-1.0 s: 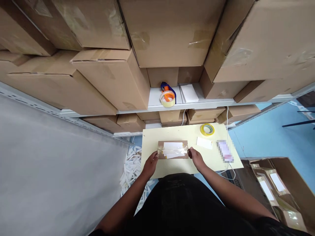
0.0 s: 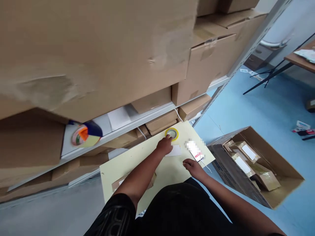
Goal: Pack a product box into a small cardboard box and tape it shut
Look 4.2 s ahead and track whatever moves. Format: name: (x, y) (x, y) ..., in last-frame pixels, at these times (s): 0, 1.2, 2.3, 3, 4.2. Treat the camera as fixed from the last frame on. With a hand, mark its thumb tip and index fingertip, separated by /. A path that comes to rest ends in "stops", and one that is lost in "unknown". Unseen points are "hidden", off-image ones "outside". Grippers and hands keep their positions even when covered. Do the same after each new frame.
white paper label: (174, 151) (174, 151) (176, 150) (176, 152) (156, 155)
left hand: (171, 146)/(172, 140) (170, 156)/(171, 152) (171, 156)/(173, 151) (170, 153)/(171, 153) (150, 154)/(149, 154)
right hand: (183, 163)/(182, 165) (178, 166)/(177, 167) (184, 166)/(184, 167) (183, 162)/(181, 159) (171, 157)/(166, 146)

